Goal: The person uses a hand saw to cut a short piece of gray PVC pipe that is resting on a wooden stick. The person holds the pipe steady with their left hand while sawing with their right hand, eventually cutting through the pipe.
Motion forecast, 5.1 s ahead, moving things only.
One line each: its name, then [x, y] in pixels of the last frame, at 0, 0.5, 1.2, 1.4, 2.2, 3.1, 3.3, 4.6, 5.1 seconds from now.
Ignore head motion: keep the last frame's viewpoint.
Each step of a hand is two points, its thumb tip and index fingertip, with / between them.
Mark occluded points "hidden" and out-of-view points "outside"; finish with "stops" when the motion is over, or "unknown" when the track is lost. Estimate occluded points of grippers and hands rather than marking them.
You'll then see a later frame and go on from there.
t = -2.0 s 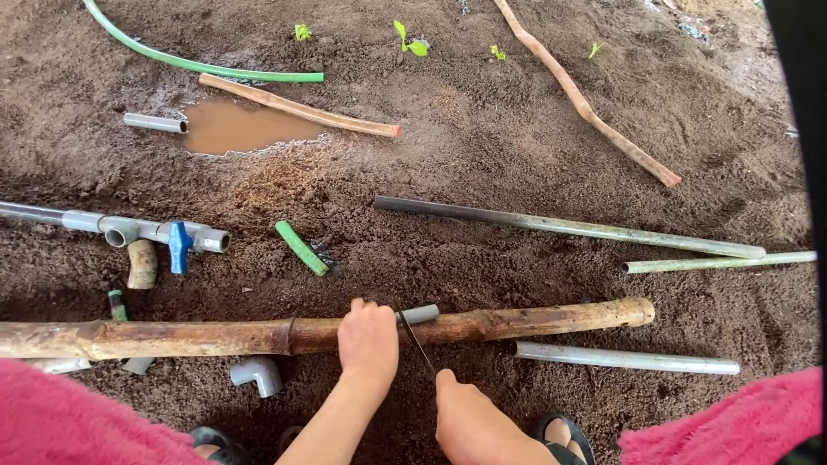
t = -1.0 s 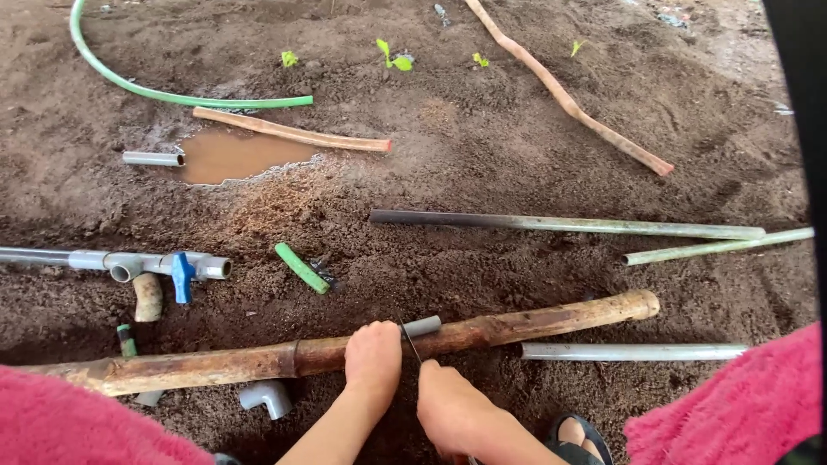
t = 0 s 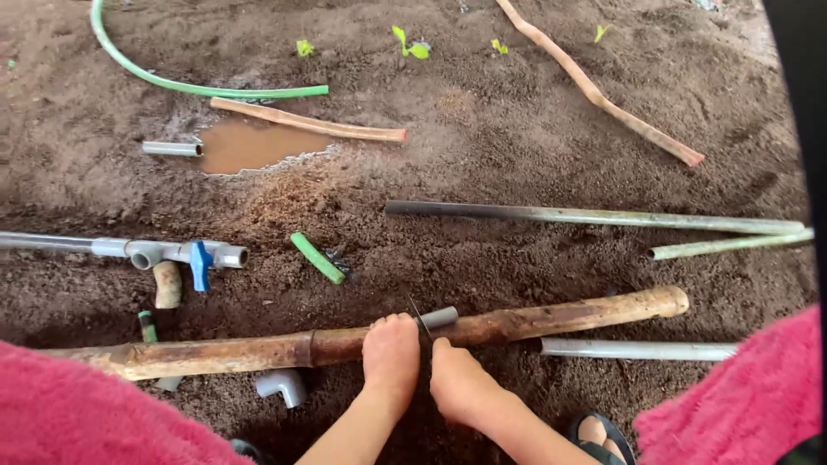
thin metal saw blade: [424, 325] [427, 339] [426, 329] [425, 331] [431, 346] [430, 335] [431, 344] [440, 346] [430, 339]
right hand: [446, 375]/[442, 373] [447, 391]/[441, 393] [436, 363]/[431, 376] [440, 371]/[437, 371] [455, 418]/[448, 411] [454, 400]/[449, 396] [475, 436]/[469, 436] [490, 431]/[483, 425] [467, 417]/[460, 412]

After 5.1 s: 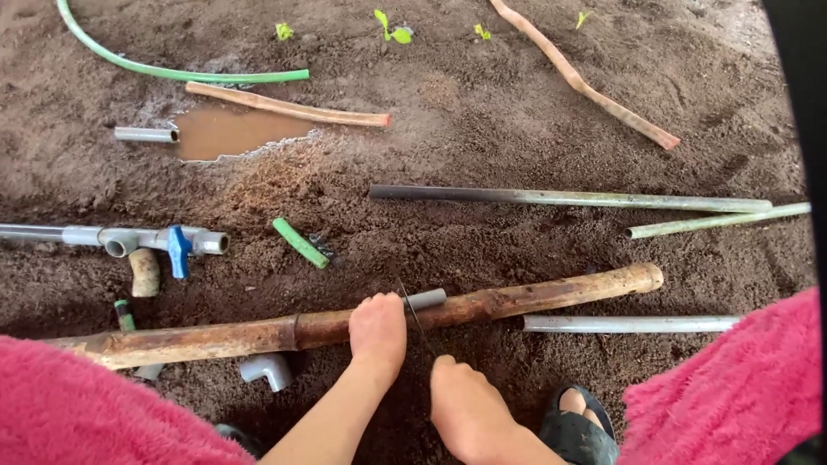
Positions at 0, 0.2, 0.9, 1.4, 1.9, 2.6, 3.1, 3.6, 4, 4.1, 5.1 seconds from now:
thin metal saw blade: [417, 322] [410, 301] [432, 334] [424, 327] [425, 318] [423, 316] [427, 326] [423, 322] [428, 324] [426, 326] [424, 318]
right hand: [455, 396]/[448, 392] [442, 369]/[439, 368] [478, 417]/[464, 419] [467, 404]/[458, 406] [461, 392]/[458, 409] [451, 379]/[451, 409] [461, 405]/[457, 408] [455, 400]/[450, 403] [459, 404]/[452, 421] [459, 407]/[453, 422] [454, 385]/[451, 394]

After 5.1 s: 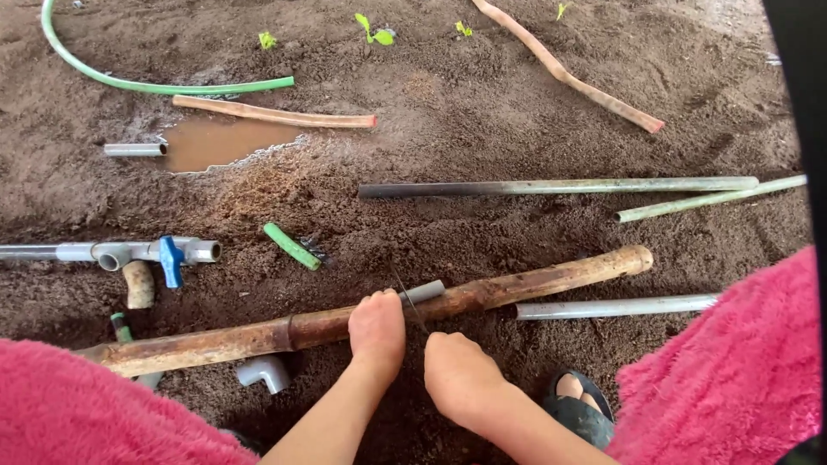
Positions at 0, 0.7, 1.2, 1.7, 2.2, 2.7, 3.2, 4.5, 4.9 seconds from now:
thin metal saw blade: [413, 309] [404, 283] [409, 294] [411, 294] [409, 293] [429, 274] [418, 295] [422, 300] [410, 283]
right hand: [445, 372]/[443, 381] [429, 338]/[432, 348] [447, 351]/[442, 362] [432, 338]/[437, 367] [428, 338]/[434, 370] [442, 321]/[441, 346] [440, 349]/[450, 399] [458, 367]/[453, 384] [430, 334]/[432, 354]

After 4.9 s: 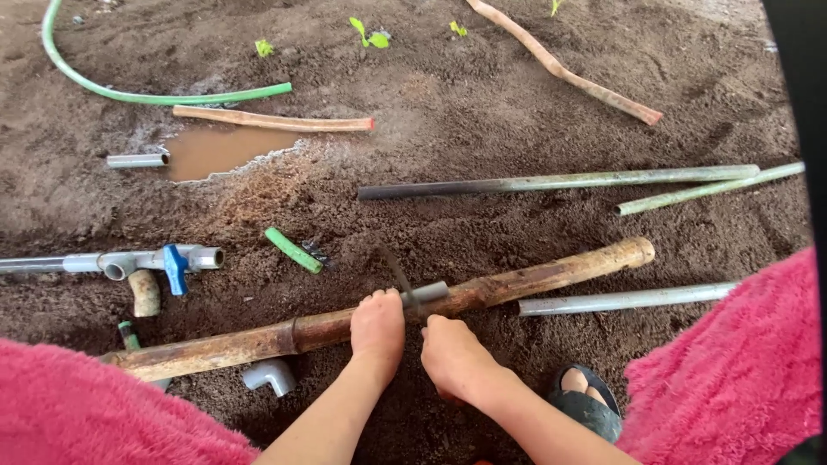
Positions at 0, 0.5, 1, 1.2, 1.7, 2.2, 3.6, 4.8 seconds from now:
thin metal saw blade: [404, 284] [423, 301] [424, 310] [425, 310] [416, 303] [420, 308] [411, 293] [413, 298]
right hand: [426, 334]/[429, 354] [447, 350]/[451, 374] [449, 360]/[457, 386] [454, 358]/[458, 385] [453, 371]/[447, 385] [458, 380]/[456, 374] [434, 346]/[436, 348] [446, 364]/[443, 363]

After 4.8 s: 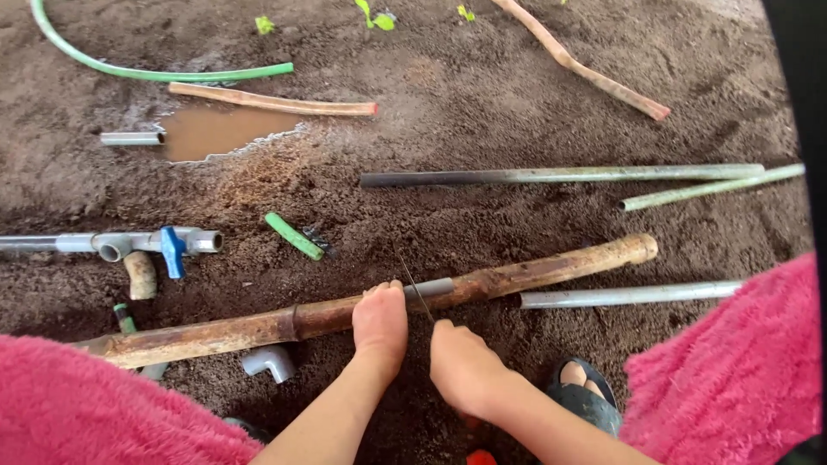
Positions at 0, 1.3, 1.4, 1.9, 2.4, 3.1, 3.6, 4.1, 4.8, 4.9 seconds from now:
thin metal saw blade: [416, 291] [426, 307] [422, 296] [424, 299] [425, 305] [439, 300] [437, 299] [436, 318] [438, 305] [428, 292]
right hand: [449, 358]/[446, 357] [459, 386]/[459, 384] [457, 373]/[452, 374] [445, 364]/[452, 377] [450, 379]/[453, 383] [466, 358]/[467, 381] [466, 364]/[472, 375] [462, 373]/[470, 391] [491, 386]/[489, 400] [468, 353]/[468, 373]

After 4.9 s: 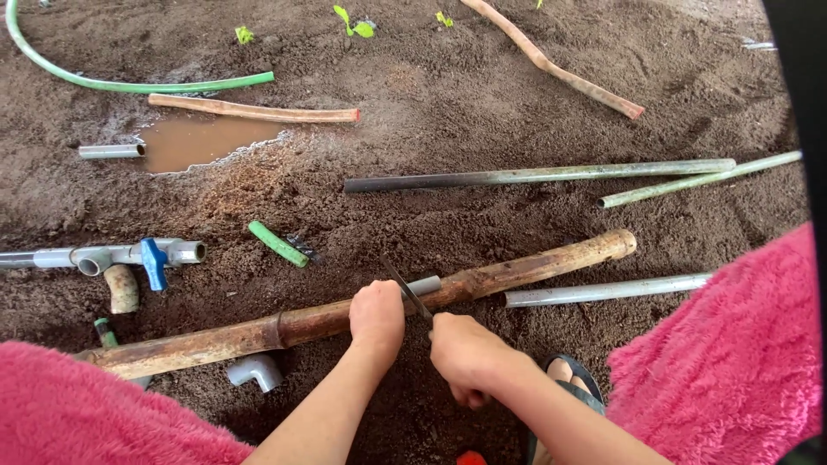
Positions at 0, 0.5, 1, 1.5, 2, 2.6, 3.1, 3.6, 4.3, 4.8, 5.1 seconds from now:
thin metal saw blade: [411, 296] [410, 294] [403, 285] [417, 282] [421, 308] [424, 311] [420, 308] [418, 301] [416, 307] [418, 311] [411, 299]
right hand: [451, 356]/[452, 376] [442, 350]/[455, 389] [428, 339]/[430, 353] [442, 334]/[444, 350] [448, 368]/[457, 385] [462, 376]/[468, 406] [466, 379]/[463, 392] [464, 379]/[465, 404] [470, 414]/[463, 401] [476, 391]/[477, 415] [454, 364]/[452, 386]

